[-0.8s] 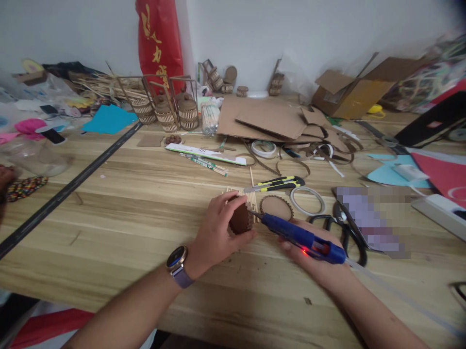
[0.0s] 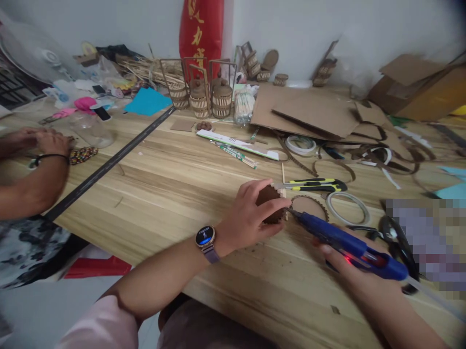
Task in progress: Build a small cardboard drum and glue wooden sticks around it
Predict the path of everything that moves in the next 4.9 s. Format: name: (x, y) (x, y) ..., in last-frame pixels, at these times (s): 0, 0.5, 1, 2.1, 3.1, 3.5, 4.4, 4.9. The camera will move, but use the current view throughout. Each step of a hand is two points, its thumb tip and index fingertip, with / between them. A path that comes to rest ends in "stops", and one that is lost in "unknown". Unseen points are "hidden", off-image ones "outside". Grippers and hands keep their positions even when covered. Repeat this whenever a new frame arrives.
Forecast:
round cardboard drum piece with corrugated rim: (271, 207) (273, 210) (274, 210) (275, 215) stops
left hand: (286, 223)/(290, 204) (291, 231)/(289, 203) (291, 233)/(292, 202) stops
right hand: (315, 241)/(318, 242) (316, 241)/(320, 247) (320, 243)/(323, 247) (323, 240)/(319, 239) (318, 235)/(324, 247) (320, 234)/(323, 246) (320, 236)/(334, 254) (320, 236)/(326, 246)

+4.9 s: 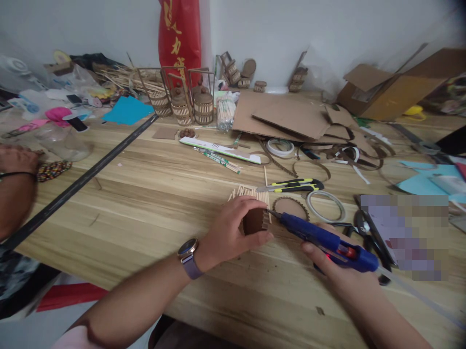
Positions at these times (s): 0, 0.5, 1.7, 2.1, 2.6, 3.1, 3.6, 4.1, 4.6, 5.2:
blue hot glue gun: (329, 243) (327, 244) (329, 245) (329, 246) (329, 246) (330, 246) (329, 242) (329, 233) (331, 232) (336, 227)
right hand: (299, 238)/(306, 247) (297, 237)/(302, 244) (297, 239)/(313, 256) (298, 239)/(315, 258) (299, 239)/(313, 258) (298, 239)/(314, 259) (300, 235)/(312, 251) (304, 229)/(307, 233) (305, 228)/(310, 230) (312, 224)/(316, 238)

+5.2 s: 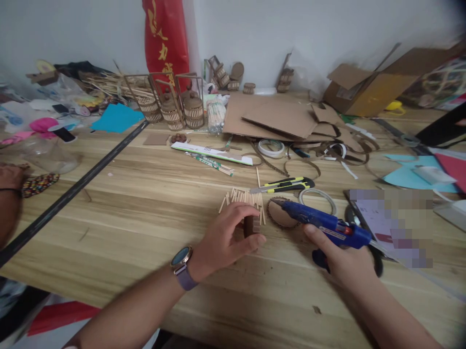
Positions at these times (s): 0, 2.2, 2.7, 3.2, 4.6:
round cardboard drum piece with corrugated rim: (248, 226) (276, 236) (266, 235) (248, 220) (243, 209)
blue hot glue gun: (326, 225) hidden (319, 231) hidden (311, 241)
left hand: (265, 239)/(262, 218) (271, 241)/(269, 225) (269, 248)/(267, 225) (245, 234)/(252, 211) (254, 220)/(243, 199)

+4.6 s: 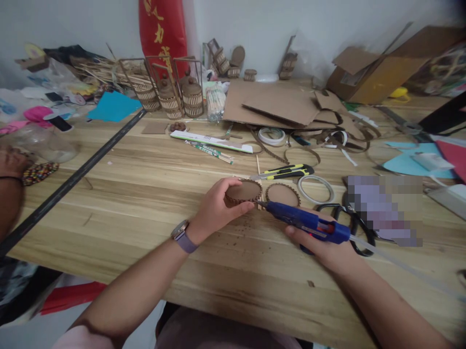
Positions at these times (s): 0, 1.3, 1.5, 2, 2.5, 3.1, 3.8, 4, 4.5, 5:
blue hot glue gun: (308, 222) (309, 223) (309, 222) (310, 223) (311, 223) (310, 223) (309, 223) (307, 222) (329, 192) (309, 195)
left hand: (254, 204)/(243, 185) (255, 205)/(244, 188) (255, 206)/(245, 188) (256, 206)/(245, 188) (255, 207)/(245, 189) (255, 207)/(245, 189) (255, 209)/(244, 187) (258, 214)/(246, 185) (255, 208)/(241, 181) (253, 205)/(238, 178)
right hand: (283, 226)/(289, 231) (282, 226)/(282, 223) (283, 224)/(283, 223) (284, 225)/(285, 227) (284, 224)/(285, 226) (285, 224)/(286, 225) (284, 223)/(285, 228) (284, 224)/(287, 226) (313, 192)/(310, 190) (302, 207)/(303, 205)

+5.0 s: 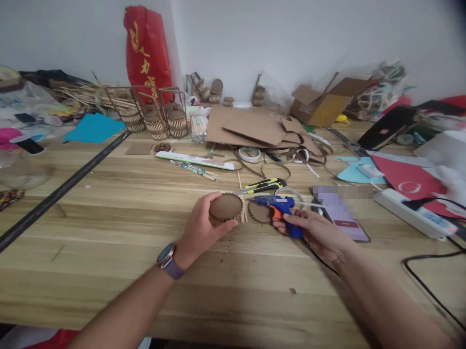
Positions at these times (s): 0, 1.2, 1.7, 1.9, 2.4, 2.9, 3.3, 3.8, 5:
round cardboard drum piece with corrugated rim: (226, 207) (222, 205) (245, 248) (245, 247) (255, 252) (241, 234) (242, 234) (242, 233) (245, 233)
short wooden stick: hidden hidden (265, 228) (260, 242) (277, 229) (256, 246) (253, 247) (250, 247) (250, 249)
left hand: (235, 219)/(221, 195) (235, 225)/(217, 191) (246, 273)/(256, 233) (244, 271)/(257, 232) (256, 280)/(261, 234) (244, 258)/(248, 217) (244, 254)/(249, 218) (244, 253)/(249, 218) (248, 250)/(254, 217)
right hand: (279, 217)/(279, 215) (236, 203)/(233, 201) (265, 228)/(268, 225) (260, 244)/(263, 241) (275, 227)/(282, 228) (254, 247)/(256, 248) (253, 246)/(253, 250) stops

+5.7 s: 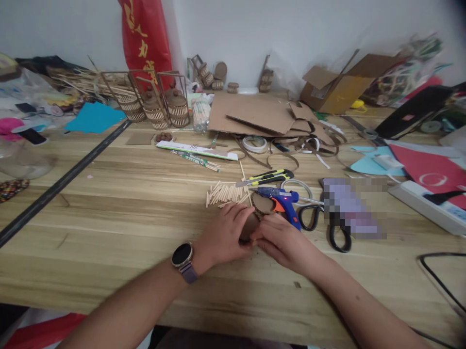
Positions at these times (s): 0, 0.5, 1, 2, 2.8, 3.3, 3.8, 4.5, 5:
round cardboard drum piece with corrugated rim: (249, 226) (250, 226) (250, 227) (251, 227) (240, 217) stops
blue hot glue gun: (282, 198) (282, 198) (282, 198) (285, 185) (292, 202) (296, 214) (293, 222) (282, 232) (282, 232)
short wooden stick: (253, 242) (253, 243) (254, 242) (255, 240) (245, 228) stops
left hand: (251, 242)/(257, 212) (252, 242)/(256, 212) (253, 243)/(254, 212) (250, 243)/(258, 215) (239, 229)/(246, 204) stops
right hand: (255, 240)/(255, 246) (255, 239)/(254, 244) (254, 241)/(253, 238) (286, 200)/(300, 197) (278, 215)/(276, 214) (282, 225)/(284, 228) (278, 235)/(281, 236) (274, 240)/(267, 235) (274, 239)/(267, 232)

